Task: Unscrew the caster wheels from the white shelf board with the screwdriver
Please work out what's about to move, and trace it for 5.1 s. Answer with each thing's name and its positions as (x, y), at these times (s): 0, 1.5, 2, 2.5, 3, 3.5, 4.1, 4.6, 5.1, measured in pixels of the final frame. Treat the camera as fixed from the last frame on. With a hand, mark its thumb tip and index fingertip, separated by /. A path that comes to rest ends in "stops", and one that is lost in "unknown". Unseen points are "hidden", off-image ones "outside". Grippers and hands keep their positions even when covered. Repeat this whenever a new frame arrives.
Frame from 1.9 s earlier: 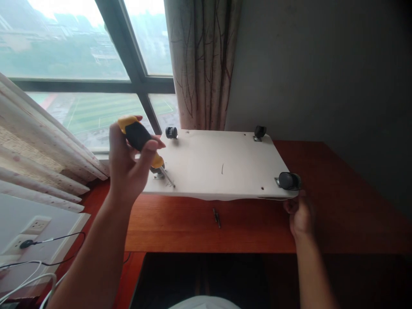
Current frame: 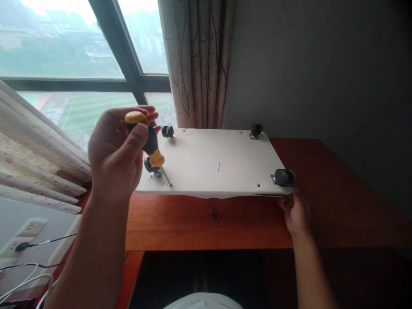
left hand: (152, 128)/(139, 116) (171, 136)/(154, 119) (140, 124)/(148, 116) (131, 123)/(140, 120) (139, 129)/(145, 119) (152, 127)/(139, 116) (125, 115)/(141, 114) (124, 116)/(139, 118) (133, 118)/(143, 111)

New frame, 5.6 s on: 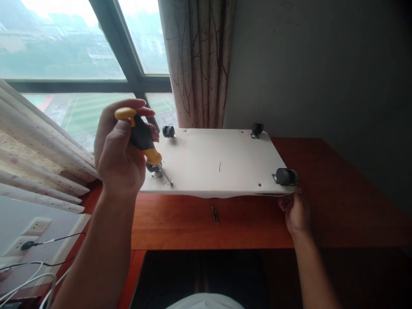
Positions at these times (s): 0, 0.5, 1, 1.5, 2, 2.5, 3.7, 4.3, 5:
yellow and black screwdriver: (147, 147) (144, 149) (144, 148) (141, 148) (141, 153) (126, 155) (128, 165) (130, 162) (134, 134)
long metal screw: (172, 184) (171, 184) (171, 185) (171, 185) (165, 186) (160, 187) (222, 220) (225, 219) (220, 218)
left hand: (128, 117)/(141, 111) (114, 116)/(136, 107) (125, 118)/(136, 108) (119, 117)/(129, 104) (136, 125)/(131, 107) (116, 121)/(109, 112) (98, 139)/(113, 141) (95, 134)/(115, 137) (103, 92)/(117, 104)
right hand: (297, 188)/(287, 196) (297, 189)/(286, 196) (297, 189)/(287, 196) (307, 191)/(292, 198) (236, 195)/(232, 201) (166, 190)/(175, 182) (228, 217)/(224, 217) (231, 216)/(225, 216) (254, 211)/(251, 202)

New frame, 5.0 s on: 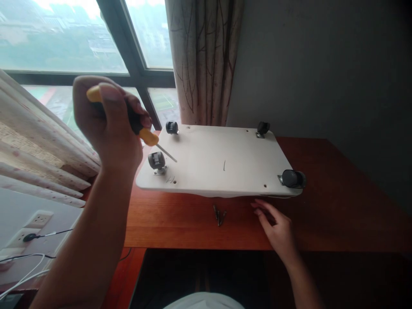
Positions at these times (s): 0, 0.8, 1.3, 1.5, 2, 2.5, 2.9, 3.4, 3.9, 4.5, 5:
yellow and black screwdriver: (139, 129) (180, 96) (180, 97) (182, 96) stops
left hand: (107, 81)/(122, 96) (181, 67)/(171, 69) (184, 74)/(177, 73) (185, 70)/(183, 75) (190, 75)/(180, 74) (192, 75)/(192, 75) (197, 74)/(183, 74) (197, 79)/(188, 75) (197, 79)/(185, 72) (192, 77)/(184, 69) (193, 79)/(185, 68)
right hand: (259, 212)/(255, 202) (301, 183)/(297, 182) stops

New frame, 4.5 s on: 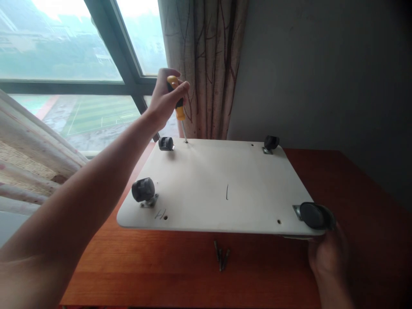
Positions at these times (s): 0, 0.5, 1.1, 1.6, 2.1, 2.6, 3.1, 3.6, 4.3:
left hand: (190, 88)/(180, 79) (191, 90)/(181, 78) (186, 90)/(184, 77) (189, 87)/(184, 74) (187, 89)/(185, 78) (187, 93)/(185, 77) (185, 90)/(181, 79) (190, 96)/(176, 82) (187, 94)/(183, 82)

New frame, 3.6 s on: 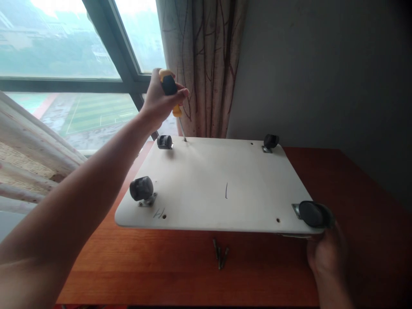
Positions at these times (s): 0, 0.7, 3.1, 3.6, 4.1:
yellow and black screwdriver: (175, 104) (178, 102) (159, 100) (122, 130) (115, 139)
long metal screw: (185, 139) (184, 138) (175, 141) (173, 142) hidden
left hand: (188, 93)/(174, 79) (185, 91)/(181, 79) (162, 83)/(153, 72) (125, 114)/(112, 90) (113, 130)/(110, 89)
right hand: (322, 216)/(314, 209) (322, 216)/(313, 210) (319, 177)/(311, 167) (176, 133)/(183, 126) unknown

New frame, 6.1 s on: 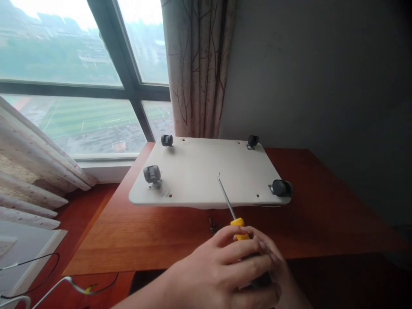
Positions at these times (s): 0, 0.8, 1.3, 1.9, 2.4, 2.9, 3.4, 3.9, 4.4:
yellow and black screwdriver: (239, 228) (299, 248) (258, 236) (236, 229) stops
pair of long metal screws: (212, 225) (212, 225) hidden hidden hidden (190, 229) (190, 228) (190, 228) (187, 229)
left hand: (270, 300)/(283, 297) (187, 240)/(196, 232) (217, 231)/(223, 228) (193, 231)/(199, 227) (192, 232)/(199, 226) (188, 231)/(193, 223) (186, 232)/(192, 223) (186, 233)/(192, 223) (174, 227)/(179, 220)
right hand: (250, 234)/(236, 231) (303, 258)/(299, 245) (268, 240)/(260, 234) (246, 229)/(237, 225) (246, 230)/(237, 223) (246, 229)/(237, 220) (247, 230)/(237, 224) (246, 230)/(237, 222) (255, 227)/(250, 214)

